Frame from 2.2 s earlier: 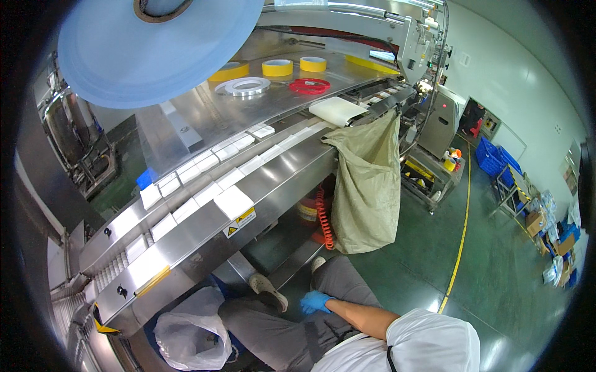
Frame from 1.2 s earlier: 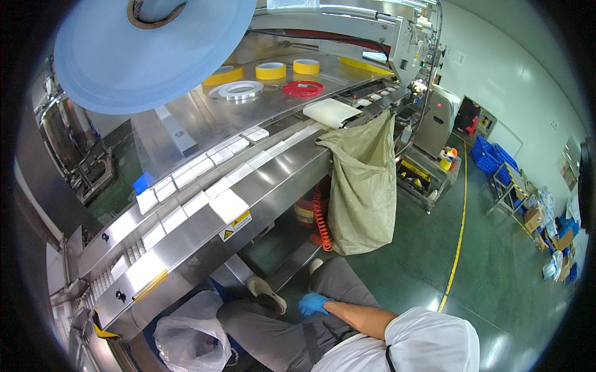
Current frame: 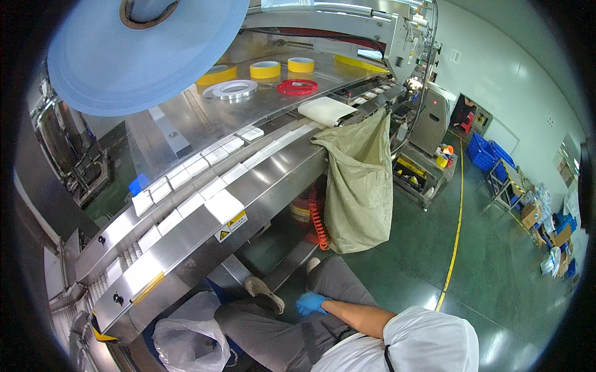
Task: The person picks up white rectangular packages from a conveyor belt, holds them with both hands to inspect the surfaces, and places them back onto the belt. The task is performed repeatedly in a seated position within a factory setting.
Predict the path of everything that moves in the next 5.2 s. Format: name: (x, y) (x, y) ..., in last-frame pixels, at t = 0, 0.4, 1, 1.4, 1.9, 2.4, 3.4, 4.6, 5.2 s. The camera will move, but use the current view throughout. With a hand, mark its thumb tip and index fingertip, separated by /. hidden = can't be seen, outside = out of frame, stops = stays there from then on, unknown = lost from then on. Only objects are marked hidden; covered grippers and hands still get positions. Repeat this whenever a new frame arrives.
white folded wipe stack: (223, 206) (223, 206) (223, 206) (223, 206) (217, 210) (221, 268) (226, 345) (228, 342) (223, 347)
left hand: outside outside outside outside outside (281, 371)/(264, 355) (230, 352)/(227, 344) (233, 358)/(220, 347) (226, 355)/(223, 354)
right hand: (296, 305)/(296, 309) (297, 305)/(297, 308) (296, 302)/(297, 307) (286, 293)/(285, 292) (231, 233)/(218, 202) (229, 264)/(217, 242) (239, 349)/(215, 324) (237, 337)/(224, 325) (234, 348)/(224, 341)

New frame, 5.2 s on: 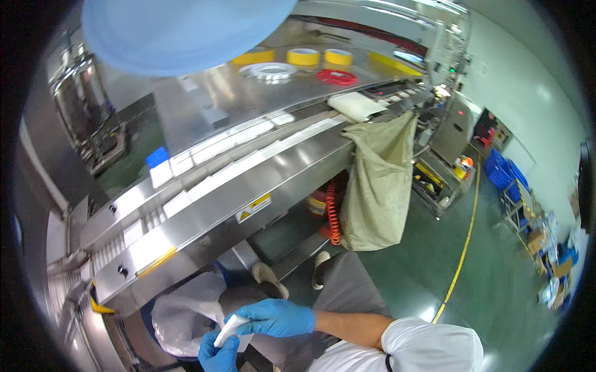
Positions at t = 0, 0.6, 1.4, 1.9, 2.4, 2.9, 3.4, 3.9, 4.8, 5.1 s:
white folded wipe stack: (232, 330) (230, 329) (246, 324) (255, 319) (191, 206) (136, 227) hidden hidden hidden hidden
left hand: (232, 339)/(229, 337) (230, 338)/(228, 339) (237, 337)/(231, 335) (238, 336)/(235, 330) (271, 344)/(270, 330) (275, 350)/(275, 344) (278, 351)/(279, 348) (272, 351)/(274, 352) (262, 351)/(263, 351) (261, 349)/(263, 349)
right hand: (244, 332)/(233, 324) (241, 331)/(235, 322) (249, 324)/(242, 314) (251, 318)/(246, 311) (170, 218)/(173, 214) (116, 227)/(122, 230) (147, 234)/(146, 233) (303, 280)/(300, 282) (309, 293)/(305, 296) (305, 298)/(304, 301)

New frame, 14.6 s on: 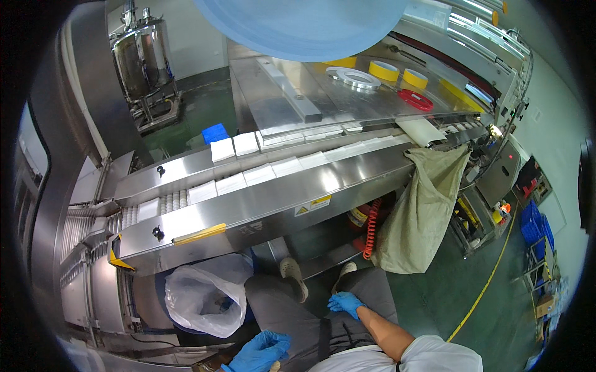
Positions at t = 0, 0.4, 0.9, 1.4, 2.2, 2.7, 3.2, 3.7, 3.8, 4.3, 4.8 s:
left hand: (286, 345)/(286, 342) (285, 346)/(286, 343) (287, 344)/(288, 339) (288, 344)/(288, 343) (287, 347)/(286, 342) (286, 348)/(286, 342) (288, 347)/(288, 344) (289, 345)/(289, 344) (289, 342)/(289, 342) (297, 346)/(295, 348) (300, 349)/(300, 351)
right hand: (333, 296)/(330, 302) (333, 296)/(329, 301) (334, 296)/(330, 301) (334, 298)/(330, 302) (332, 297)/(328, 303) (330, 297)/(326, 303) (336, 299)/(331, 302) (329, 295)/(326, 299) (324, 296)/(320, 298) (226, 182)/(226, 132) (228, 175)/(221, 148)

